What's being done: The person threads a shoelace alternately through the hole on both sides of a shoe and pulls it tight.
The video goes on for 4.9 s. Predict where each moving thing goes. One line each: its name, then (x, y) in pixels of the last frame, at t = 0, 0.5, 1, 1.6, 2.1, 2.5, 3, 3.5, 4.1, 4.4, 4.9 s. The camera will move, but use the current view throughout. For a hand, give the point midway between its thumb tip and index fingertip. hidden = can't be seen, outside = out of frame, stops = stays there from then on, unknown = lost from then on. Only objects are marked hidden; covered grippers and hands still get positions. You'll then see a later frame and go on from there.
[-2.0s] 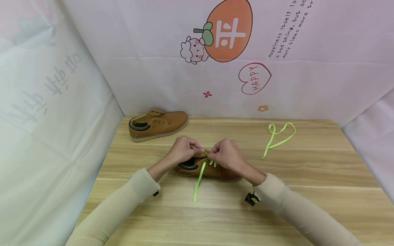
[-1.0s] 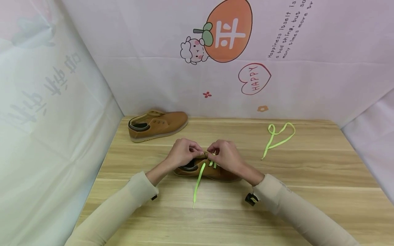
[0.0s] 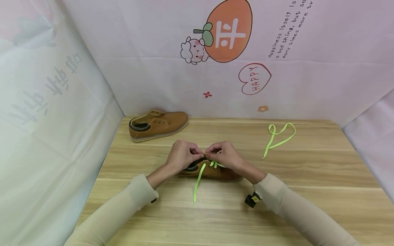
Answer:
right hand: (210, 156) (209, 153) (209, 154) (210, 142) (214, 132) (221, 119) (226, 106) (226, 106) (219, 134) (221, 144) (228, 147)

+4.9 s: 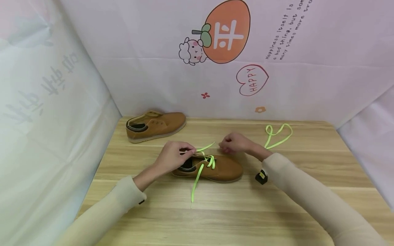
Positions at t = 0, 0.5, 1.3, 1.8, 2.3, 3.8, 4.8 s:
brown leather shoe: (207, 169) (207, 169) (206, 168) (211, 159) (220, 144) (229, 125) (230, 125)
neon green shoelace: (210, 161) (210, 161) (209, 161) (215, 152) (223, 136) (232, 118) (233, 118)
left hand: (199, 152) (184, 150) (186, 167) (192, 160) (202, 145) (213, 124) (192, 122)
right hand: (226, 148) (230, 158) (233, 169) (237, 159) (244, 143) (253, 125) (231, 116)

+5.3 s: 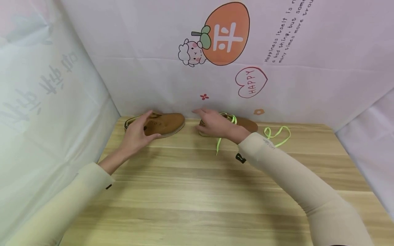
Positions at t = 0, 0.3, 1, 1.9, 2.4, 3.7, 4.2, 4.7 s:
brown leather shoe: (155, 126) (155, 126) (153, 127) (154, 129) (154, 133) (190, 156) (203, 163) (205, 167)
left hand: (160, 123) (142, 121) (136, 129) (139, 134) (139, 137) (169, 157) (182, 166) (184, 169)
right hand: (198, 119) (185, 124) (181, 123) (181, 125) (183, 131) (222, 156) (234, 164) (236, 168)

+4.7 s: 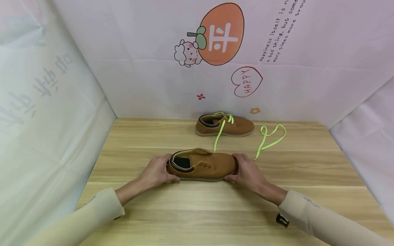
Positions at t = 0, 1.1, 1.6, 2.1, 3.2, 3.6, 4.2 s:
neon green shoelace: (269, 140) (269, 140) (269, 140) (271, 138) (268, 144) (251, 167) (243, 182)
left hand: (182, 169) (182, 160) (193, 156) (206, 161) (212, 167) stops
right hand: (233, 166) (240, 165) (259, 159) (261, 158) (254, 155) (246, 161) (228, 176)

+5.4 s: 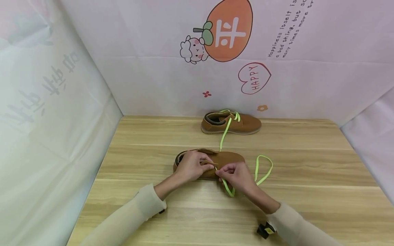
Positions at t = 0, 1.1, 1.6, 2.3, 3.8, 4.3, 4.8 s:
neon green shoelace: (254, 181) (255, 181) (255, 182) (255, 182) (228, 174) stops
right hand: (221, 175) (222, 171) (219, 171) (218, 171) (256, 127) (258, 125) (256, 130)

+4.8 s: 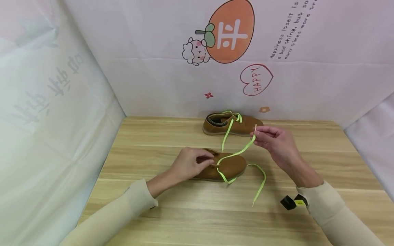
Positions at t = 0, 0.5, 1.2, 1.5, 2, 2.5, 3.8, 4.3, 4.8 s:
left hand: (217, 161) (215, 149) (215, 152) (216, 153) (216, 150) (216, 148) (212, 149) (215, 149) (214, 155)
right hand: (258, 132) (249, 143) (235, 156) (232, 160) (228, 159) (225, 157) (221, 154) stops

